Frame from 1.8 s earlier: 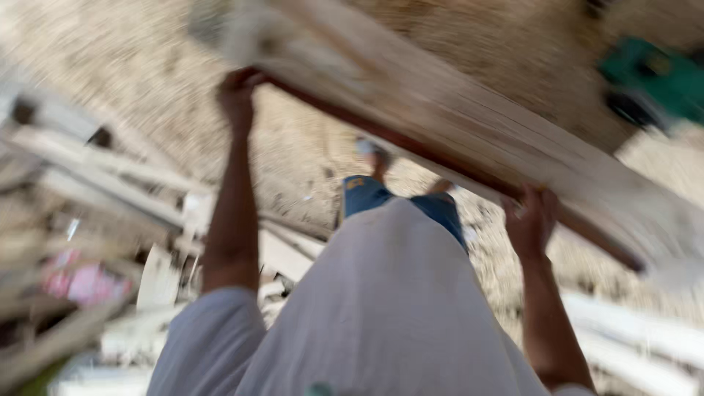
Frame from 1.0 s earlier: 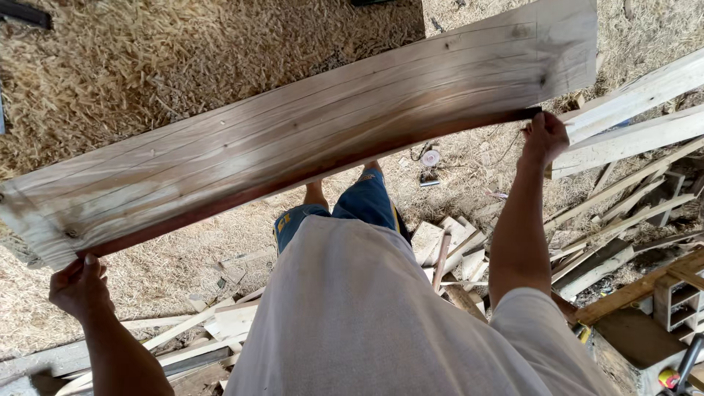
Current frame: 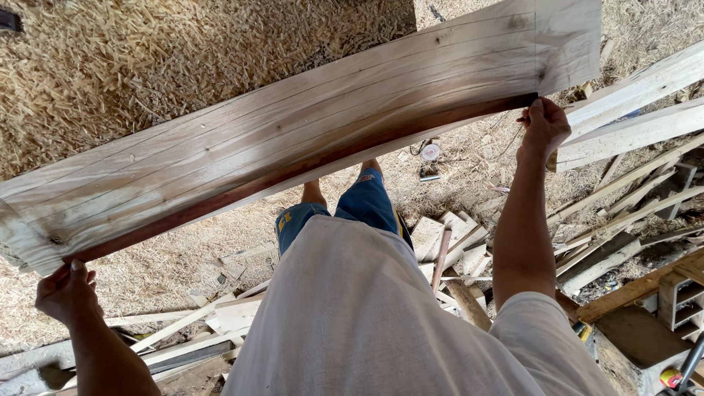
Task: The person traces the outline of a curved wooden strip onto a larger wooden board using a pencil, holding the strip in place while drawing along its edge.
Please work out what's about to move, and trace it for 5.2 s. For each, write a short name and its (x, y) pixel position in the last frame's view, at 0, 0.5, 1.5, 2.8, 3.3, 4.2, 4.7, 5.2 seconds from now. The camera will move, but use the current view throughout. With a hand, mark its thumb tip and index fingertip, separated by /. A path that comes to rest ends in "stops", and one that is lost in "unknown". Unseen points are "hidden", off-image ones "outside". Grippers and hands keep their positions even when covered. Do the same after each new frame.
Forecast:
curved dark reddish-brown wooden strip: (311, 165) (308, 166) (309, 164) (262, 149) (220, 163) (151, 211) (197, 183) (204, 166)
yellow pencil: hidden hidden hidden hidden (282, 91) (71, 231) (156, 184) (262, 130)
left hand: (77, 259)/(71, 263) (75, 259)/(68, 264) (76, 257)/(69, 264) (214, 174)/(189, 187) (195, 173)/(180, 181) (196, 189)/(143, 199) (201, 179)/(153, 188) (195, 172)/(152, 191)
right hand: (537, 99)/(536, 100) (536, 100)/(536, 100) (534, 99)/(534, 100) (510, 78)/(513, 75) (279, 91)/(277, 90) (69, 238)/(67, 235) (159, 189)/(155, 186) (261, 132)/(270, 126)

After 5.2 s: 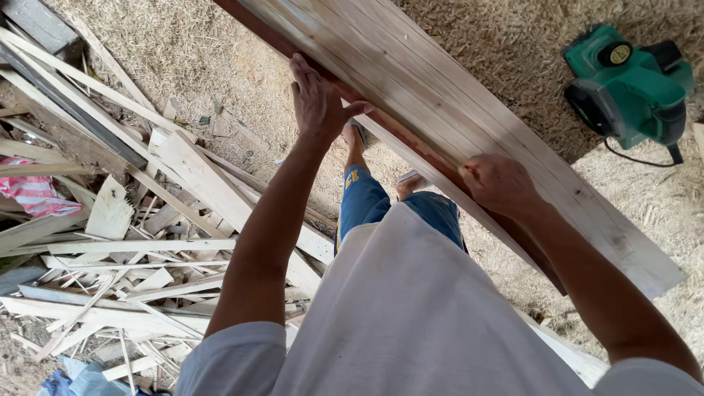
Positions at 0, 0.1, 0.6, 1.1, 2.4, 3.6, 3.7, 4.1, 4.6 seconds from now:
curved dark reddish-brown wooden strip: (380, 118) (375, 119) (321, 87) (359, 106) (419, 107) (427, 124) (436, 130) (443, 149) (458, 167)
yellow pencil: (462, 168) (439, 146) outside (318, 51) (551, 140) (455, 126) (470, 139) (596, 277) (552, 224)
left hand: (373, 114)/(317, 72) (371, 111)/(323, 82) (360, 118)/(317, 66) (373, 119)/(324, 66) (381, 81)/(336, 72) (492, 188)/(451, 128) (489, 190)/(444, 133) (484, 190)/(431, 134) (484, 193)/(432, 141)
right hand: (464, 172)/(467, 172) (434, 144)/(440, 144) outside/(238, 7) (301, 56)/(308, 53) (524, 163)/(546, 143) (448, 127)/(453, 126) (463, 143)/(469, 142) (583, 272)/(586, 273) (539, 223)/(544, 224)

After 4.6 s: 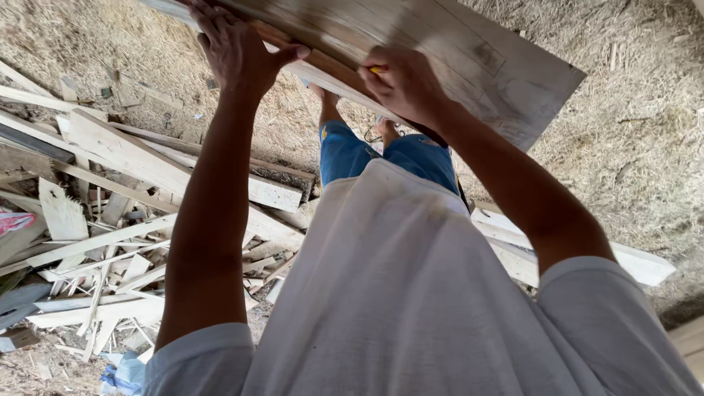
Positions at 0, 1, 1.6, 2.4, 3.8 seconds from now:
curved dark reddish-brown wooden strip: (262, 30) (232, 30) (184, 11) outside (348, 48)
yellow pencil: (376, 69) (324, 46) outside (409, 140) hidden
left hand: (307, 57)/(212, 1) (295, 58)/(198, 11) (289, 68)/(217, 28) (325, 26)/(315, 5) (354, 59)/(391, 10)
right hand: (361, 73)/(369, 72) (318, 52)/(325, 50) outside (402, 139)/(405, 128) (369, 105)/(379, 102)

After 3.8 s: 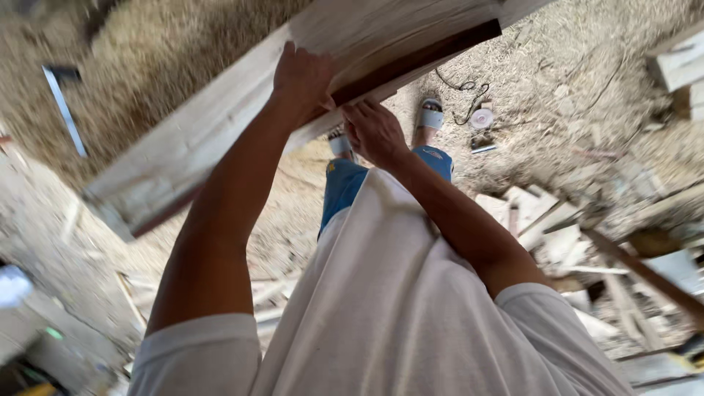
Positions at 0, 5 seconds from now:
right hand: (355, 121)/(352, 113) (379, 172)/(378, 179)

